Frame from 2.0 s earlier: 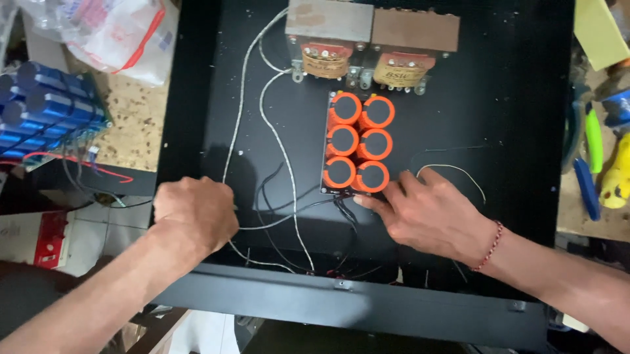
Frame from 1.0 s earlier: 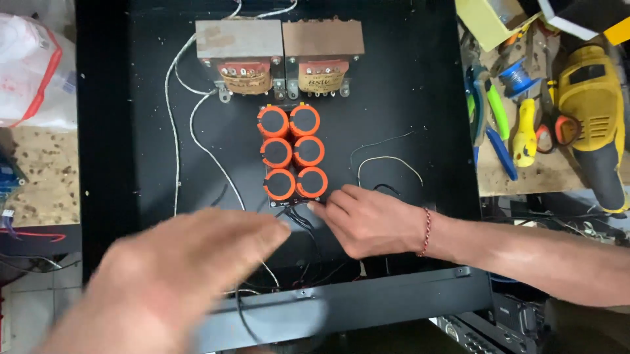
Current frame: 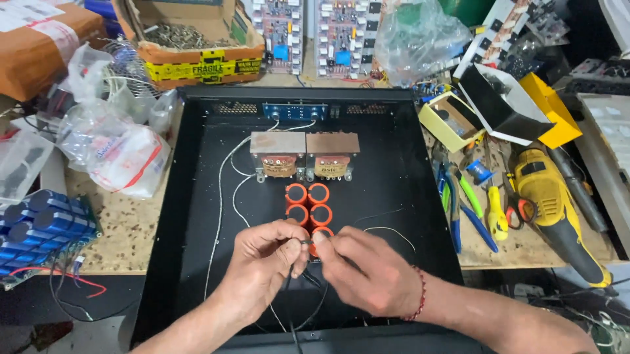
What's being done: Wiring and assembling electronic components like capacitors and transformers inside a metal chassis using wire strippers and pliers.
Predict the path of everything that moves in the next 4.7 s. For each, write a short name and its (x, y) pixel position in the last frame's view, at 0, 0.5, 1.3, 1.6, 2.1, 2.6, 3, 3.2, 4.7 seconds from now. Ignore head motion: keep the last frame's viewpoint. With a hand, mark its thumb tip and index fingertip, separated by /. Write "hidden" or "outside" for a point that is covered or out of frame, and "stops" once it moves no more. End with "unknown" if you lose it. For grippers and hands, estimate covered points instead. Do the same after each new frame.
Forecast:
black insulated wire: (291, 275) (302, 278) (310, 281) (316, 280) (329, 230) (294, 166) (283, 169) (279, 170) (267, 173)
left hand: (302, 243)/(309, 245) (296, 248)/(308, 224) (289, 241)/(307, 236) (289, 225)/(304, 237) (280, 140)/(285, 152) (218, 84)/(221, 88) (209, 98)/(202, 98) (200, 118)/(194, 99) (222, 102)/(208, 101)
right hand: (323, 254)/(315, 239) (319, 251)/(307, 244) (304, 247)/(299, 246) (298, 242)/(299, 244) (310, 202)/(298, 201) (335, 211)/(336, 221) (336, 216)/(342, 224) (333, 216)/(348, 225) (329, 216)/(343, 235)

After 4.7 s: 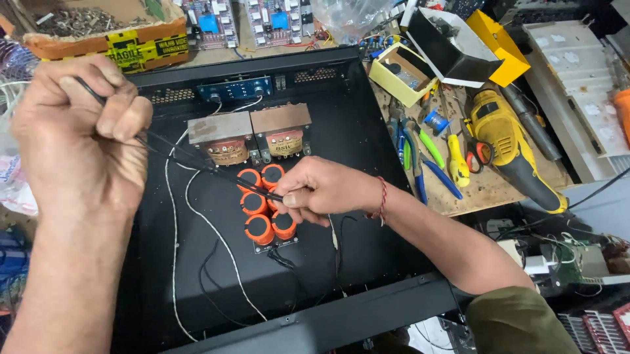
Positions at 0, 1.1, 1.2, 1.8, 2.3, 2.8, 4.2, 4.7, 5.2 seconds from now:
black insulated wire: (202, 167) (261, 183) (257, 150) (207, 200) (232, 217) (223, 220) (271, 244) (341, 284) (338, 236)
left hand: (123, 93)/(100, 94) outside (62, 175)/(107, 149) (141, 129)/(190, 93) (155, 134)/(175, 103) (101, 176)/(133, 145) (247, 190)/(258, 163) (262, 239)/(268, 232) (277, 264)/(278, 230)
right hand: (286, 199)/(303, 216) (288, 211)/(309, 231) (285, 220)/(305, 240) (293, 270)/(322, 287) (293, 264)/(320, 281) (309, 253)/(329, 272) (327, 267)/(328, 275) (424, 274)/(420, 288) (368, 222)/(383, 250)

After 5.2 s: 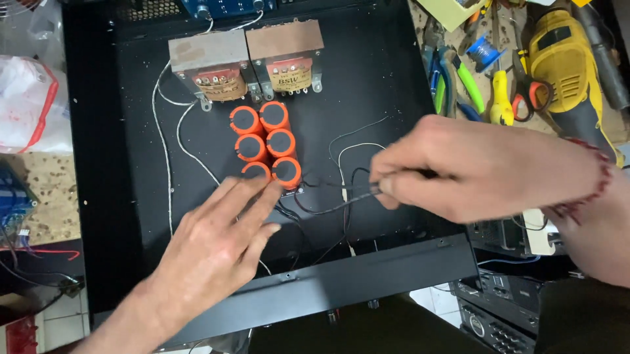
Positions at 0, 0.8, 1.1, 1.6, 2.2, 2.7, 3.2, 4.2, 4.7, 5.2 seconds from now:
black insulated wire: (349, 197) (320, 178) (319, 173) (331, 175) (269, 198) (255, 169) (194, 128) (242, 56) (258, 172) (229, 195)
left hand: (275, 222)/(277, 183) (287, 196)/(298, 176) (285, 190)/(294, 174) (293, 183)/(296, 166) (281, 178)/(287, 164) (264, 179)/(263, 161) (209, 142)/(198, 112) (224, 164)/(239, 141) (254, 171)/(266, 157) (233, 205)/(243, 189)
right hand: (389, 181)/(404, 216) (363, 161)/(378, 204) (366, 157)/(378, 198) (384, 182)/(360, 186) (342, 179)/(300, 131) (373, 96)/(361, 92) (306, 182)/(294, 156) (282, 162)/(279, 166) (378, 129)/(351, 91) (564, 107)/(555, 113)

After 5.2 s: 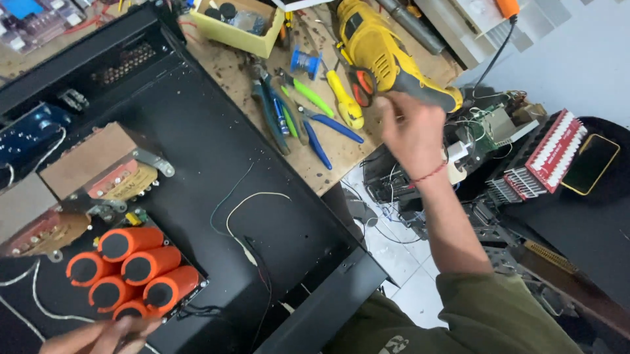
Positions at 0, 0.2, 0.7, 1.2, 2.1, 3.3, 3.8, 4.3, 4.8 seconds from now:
black insulated wire: (128, 339) (150, 316) (74, 341) outside outside outside outside outside outside
scissors with orange and black handles: (358, 79) (351, 91) (322, 138) (16, 327) outside outside (25, 336) (12, 340) (16, 353)
left hand: (140, 346)/(144, 321) (148, 315)/(146, 308) (90, 350)/(102, 341) outside outside outside outside outside outside
right hand: (382, 96)/(381, 100) (360, 83)/(371, 80) (326, 173)/(341, 176) outside outside outside outside outside outside

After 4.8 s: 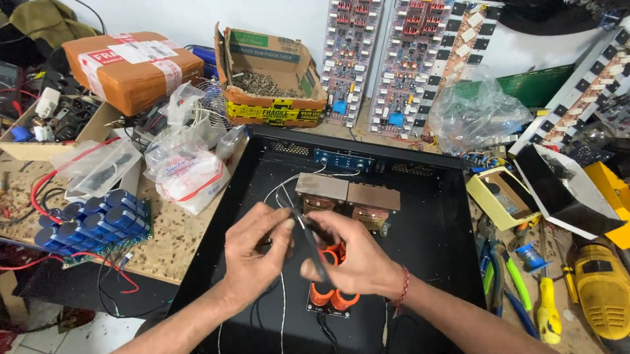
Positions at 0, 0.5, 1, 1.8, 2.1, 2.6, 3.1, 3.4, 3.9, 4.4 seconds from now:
black insulated wire: (268, 242) (269, 255) (267, 255) (285, 204) (258, 178) (241, 171) (271, 259) (295, 287) (291, 297) (301, 295)
left hand: (289, 222)/(293, 216) (290, 231)/(293, 226) (291, 233)/(299, 235) (293, 235)/(295, 238) (294, 231)/(299, 236) (292, 233)/(297, 220) (294, 235)/(300, 240) (293, 234)/(302, 244) (294, 235)/(296, 227) (293, 236)/(291, 266)
right hand: (300, 267)/(298, 227) (330, 250)/(321, 221) (340, 239)/(327, 216) (307, 278)/(313, 220) (339, 259)/(330, 222) (316, 254)/(323, 222) (298, 269)/(320, 214) (331, 251)/(328, 213) (346, 246)/(333, 219) (308, 258)/(323, 218)

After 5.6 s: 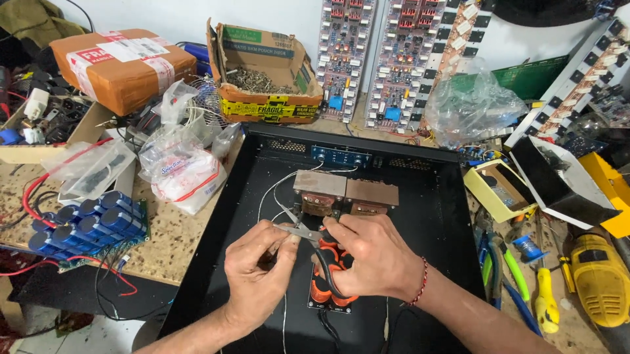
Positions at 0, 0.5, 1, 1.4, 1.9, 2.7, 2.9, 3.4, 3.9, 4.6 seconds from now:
black insulated wire: (270, 258) (269, 258) (264, 259) (179, 282) (165, 283) (342, 276) (341, 286) (291, 216) (316, 225) (280, 216)
scissors with orange and black handles: (314, 238) (320, 236) (313, 238) (314, 236) (317, 232) (321, 230) (319, 229) (381, 185) (345, 213) (327, 223)
left hand: (294, 237)/(296, 245) (296, 237)/(296, 239) (291, 237)/(292, 250) (289, 232)/(293, 235) (294, 231)/(302, 241) (296, 231)/(306, 238) (292, 227)/(303, 228) (288, 220)/(300, 214) (307, 235)/(309, 221) (275, 222)/(289, 225)
right hand: (326, 255)/(325, 223) (348, 250)/(339, 227) (308, 261)/(322, 222) (343, 253)/(332, 224) (326, 243)/(328, 218) (344, 241)/(338, 221) (320, 247)/(325, 215) (362, 198)/(363, 194) (314, 232)/(324, 223) (320, 246)/(325, 231)

